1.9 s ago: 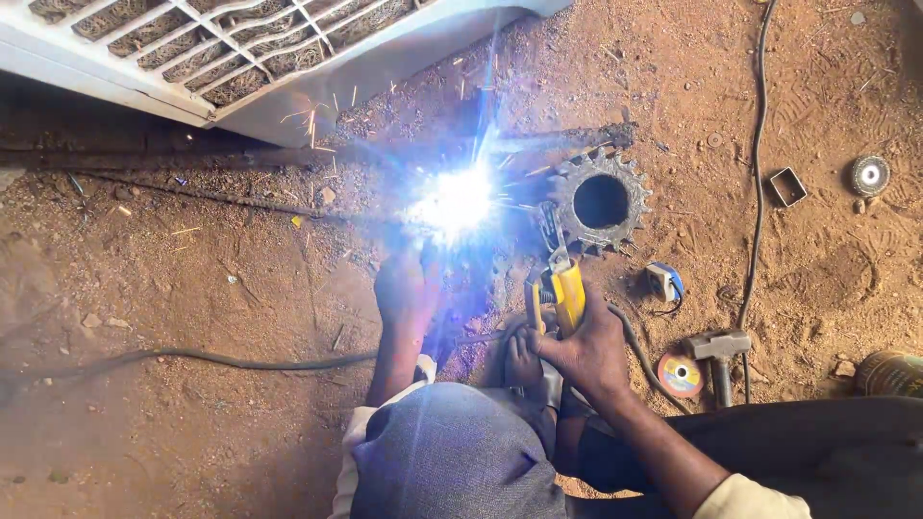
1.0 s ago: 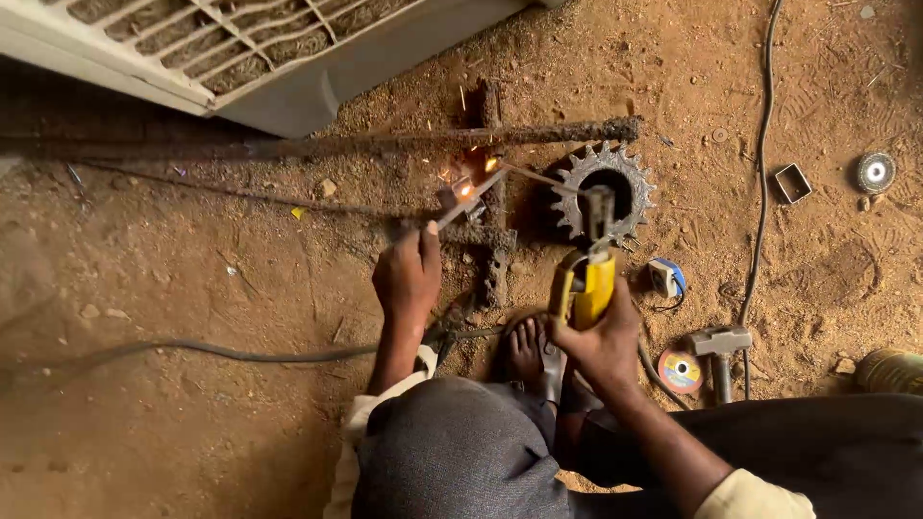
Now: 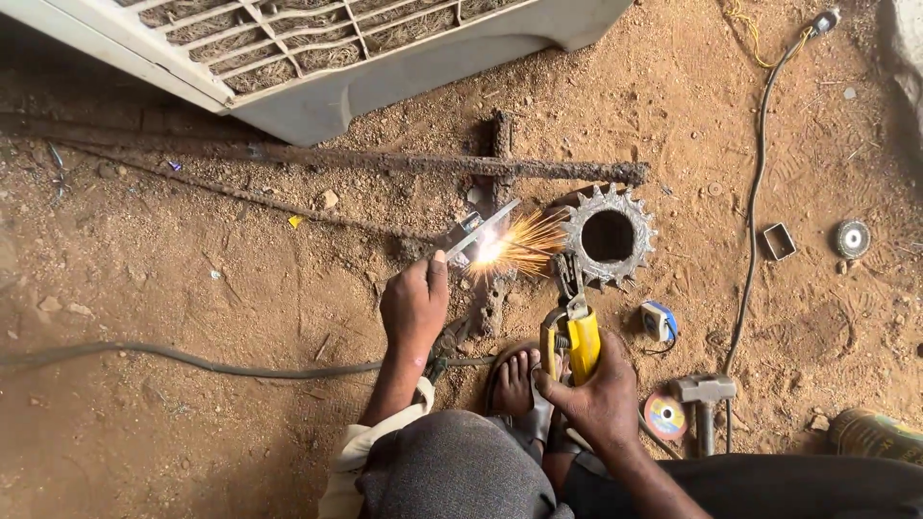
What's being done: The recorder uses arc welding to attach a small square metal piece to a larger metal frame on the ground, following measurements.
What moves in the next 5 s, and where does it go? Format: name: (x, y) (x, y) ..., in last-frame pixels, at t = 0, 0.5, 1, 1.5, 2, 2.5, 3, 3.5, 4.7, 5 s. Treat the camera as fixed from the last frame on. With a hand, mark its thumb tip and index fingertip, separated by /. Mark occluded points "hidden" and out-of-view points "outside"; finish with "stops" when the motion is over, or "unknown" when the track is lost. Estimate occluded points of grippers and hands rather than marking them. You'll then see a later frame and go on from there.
yellow welding electrode holder: (580, 332) (588, 332) (577, 325) (569, 327) (563, 323) (555, 325) (619, 326) (599, 335) (542, 359) (552, 359)
flat metal bar with square tube piece: (477, 232) (478, 231) (478, 232) (477, 234) (475, 235) (475, 234) (476, 233) (471, 237) (448, 254) (448, 259)
left hand: (439, 257)/(438, 277) (441, 258)/(440, 278) (442, 258)/(439, 277) (443, 259)/(438, 279) (442, 259)/(438, 276) (441, 260)/(437, 279) (443, 255)/(436, 275) (431, 270)/(436, 268) (392, 284)/(399, 305) (389, 287)/(391, 283)
right hand: (540, 372)/(576, 340) (541, 367)/(587, 329) (541, 371)/(578, 337) (536, 368)/(570, 332) (533, 369)/(575, 324) (528, 370)/(569, 325) (570, 358)/(608, 334) (546, 370)/(588, 335) (511, 404)/(546, 365) (510, 404)/(554, 364)

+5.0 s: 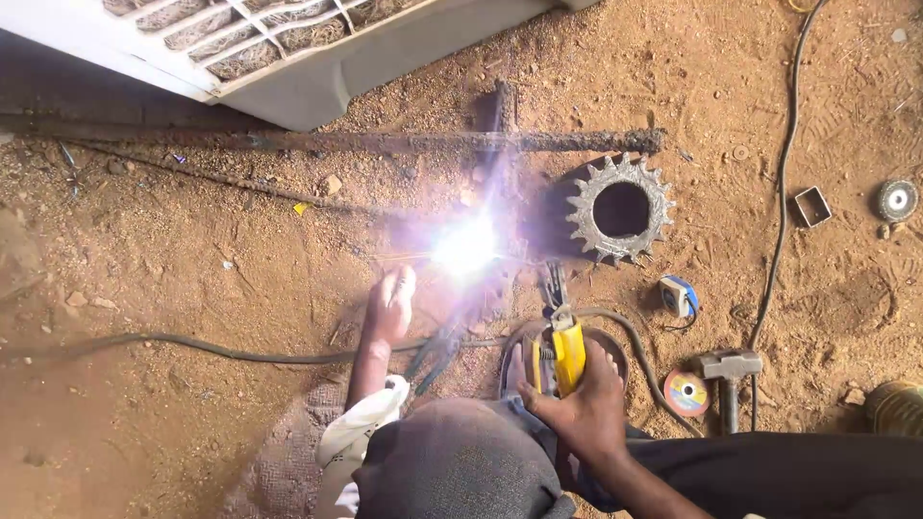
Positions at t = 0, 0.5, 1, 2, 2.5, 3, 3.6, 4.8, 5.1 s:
yellow welding electrode holder: (565, 343) (561, 345) (558, 342) (544, 330) (541, 330) (534, 323) (642, 335) (656, 318) (641, 315)
flat metal bar with square tube piece: (460, 242) (459, 240) (459, 238) (459, 236) (461, 236) (458, 236) (463, 239) (480, 239) (477, 250)
left hand: (400, 272)/(404, 268) (405, 270)/(408, 283) (405, 269)/(409, 290) (407, 269)/(407, 288) (405, 270)/(409, 269) (405, 269)/(406, 287) (406, 274)/(414, 290) (443, 287)/(433, 287) (442, 303)/(434, 294)
right hand: (522, 389)/(568, 349) (522, 395)/(555, 341) (516, 386)/(562, 345) (508, 381)/(556, 327) (507, 377)/(551, 324) (509, 374)/(551, 322) (584, 383)/(636, 327) (597, 355)/(639, 319) (585, 356)/(627, 320)

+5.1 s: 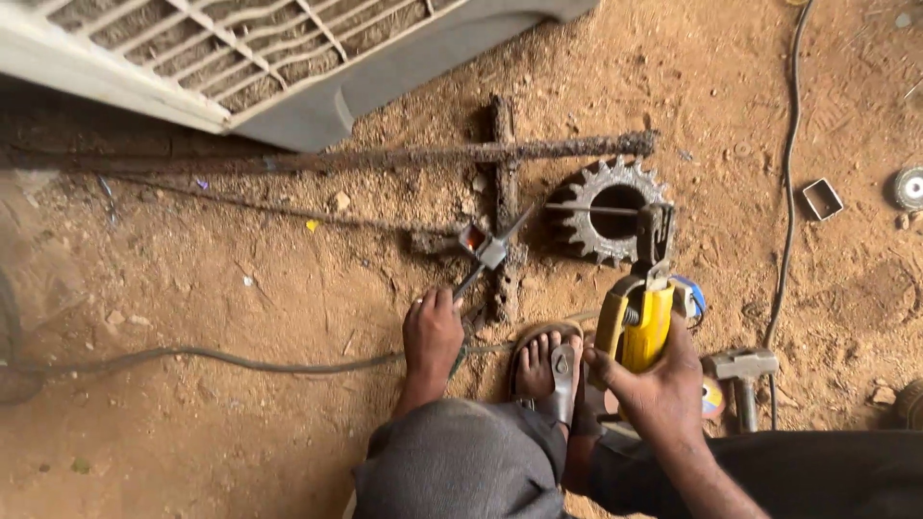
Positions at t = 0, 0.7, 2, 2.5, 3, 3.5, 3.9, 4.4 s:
yellow welding electrode holder: (645, 310) (627, 313) (622, 311) (572, 309) (569, 309) (568, 309) (569, 308) (585, 311)
left hand: (454, 304)/(446, 295) (430, 271)/(427, 260) (441, 276)/(435, 267) (442, 278)/(434, 274) (442, 276)/(433, 267) (432, 282)/(431, 277) (435, 275)/(433, 275) (438, 276)/(434, 273)
right hand: (589, 352)/(631, 315) (569, 362)/(617, 320) (568, 360)/(617, 321) (535, 359)/(578, 312) (534, 358)/(574, 310) (531, 358)/(571, 312) (532, 362)/(571, 309) (539, 367)/(585, 310)

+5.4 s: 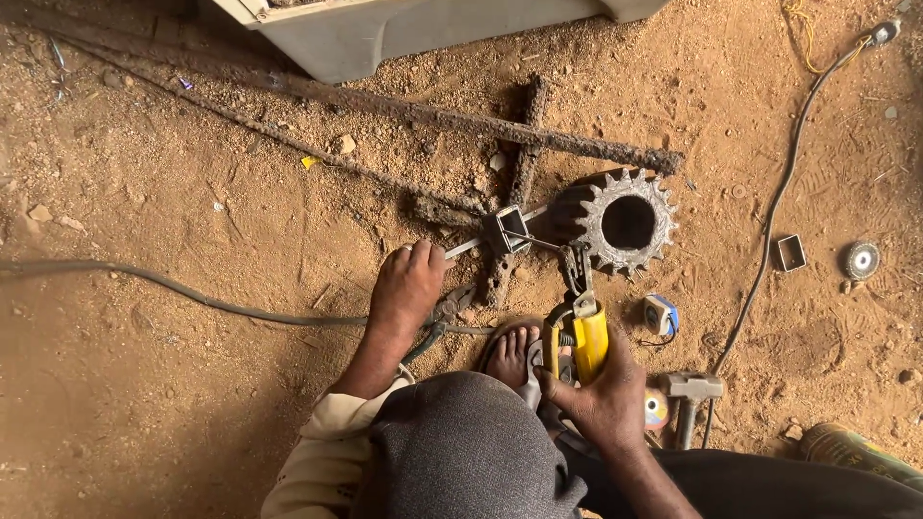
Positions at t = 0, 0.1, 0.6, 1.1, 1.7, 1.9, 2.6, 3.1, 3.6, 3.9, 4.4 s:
yellow welding electrode holder: (587, 329) (587, 328) (587, 328) (587, 330) (610, 319) (605, 314) (602, 313) (610, 316) (625, 345) (606, 340) (589, 337)
right hand: (535, 374)/(589, 327) (535, 375)/(590, 326) (538, 372)/(588, 323) (538, 376)/(590, 326) (555, 351)/(601, 325) (551, 351)/(599, 322) (546, 348)/(596, 315) (561, 348)/(602, 321) (570, 386)/(616, 353) (547, 387)/(609, 335) (538, 382)/(596, 333)

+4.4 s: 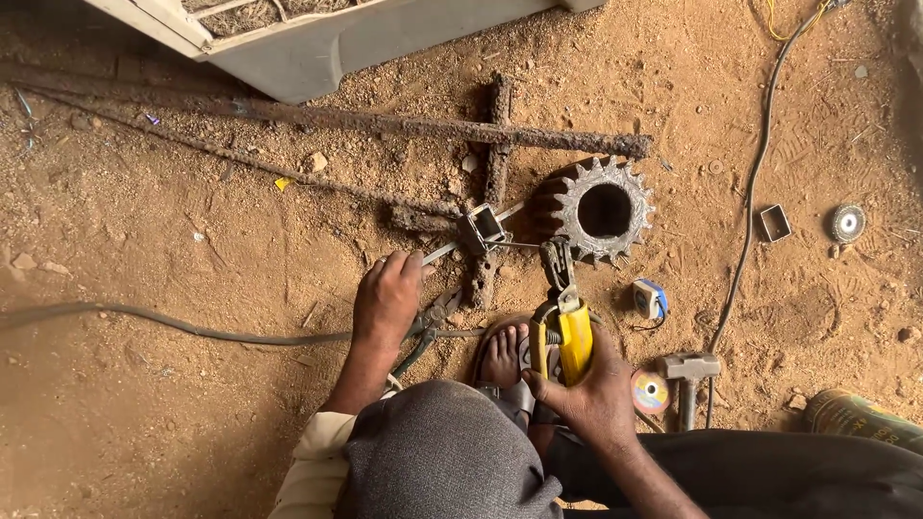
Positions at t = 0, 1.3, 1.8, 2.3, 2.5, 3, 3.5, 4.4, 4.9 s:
yellow welding electrode holder: (571, 327) (571, 330) (589, 311) (587, 309) (586, 311) (582, 314) (590, 317) (602, 313) (679, 306)
right hand: (525, 378)/(578, 322) (524, 380)/(577, 324) (539, 350)/(581, 318) (536, 350)/(579, 322) (535, 353)/(580, 321) (532, 356)/(577, 317) (543, 355)/(583, 318) (549, 351)/(591, 323) (645, 333)/(667, 316)

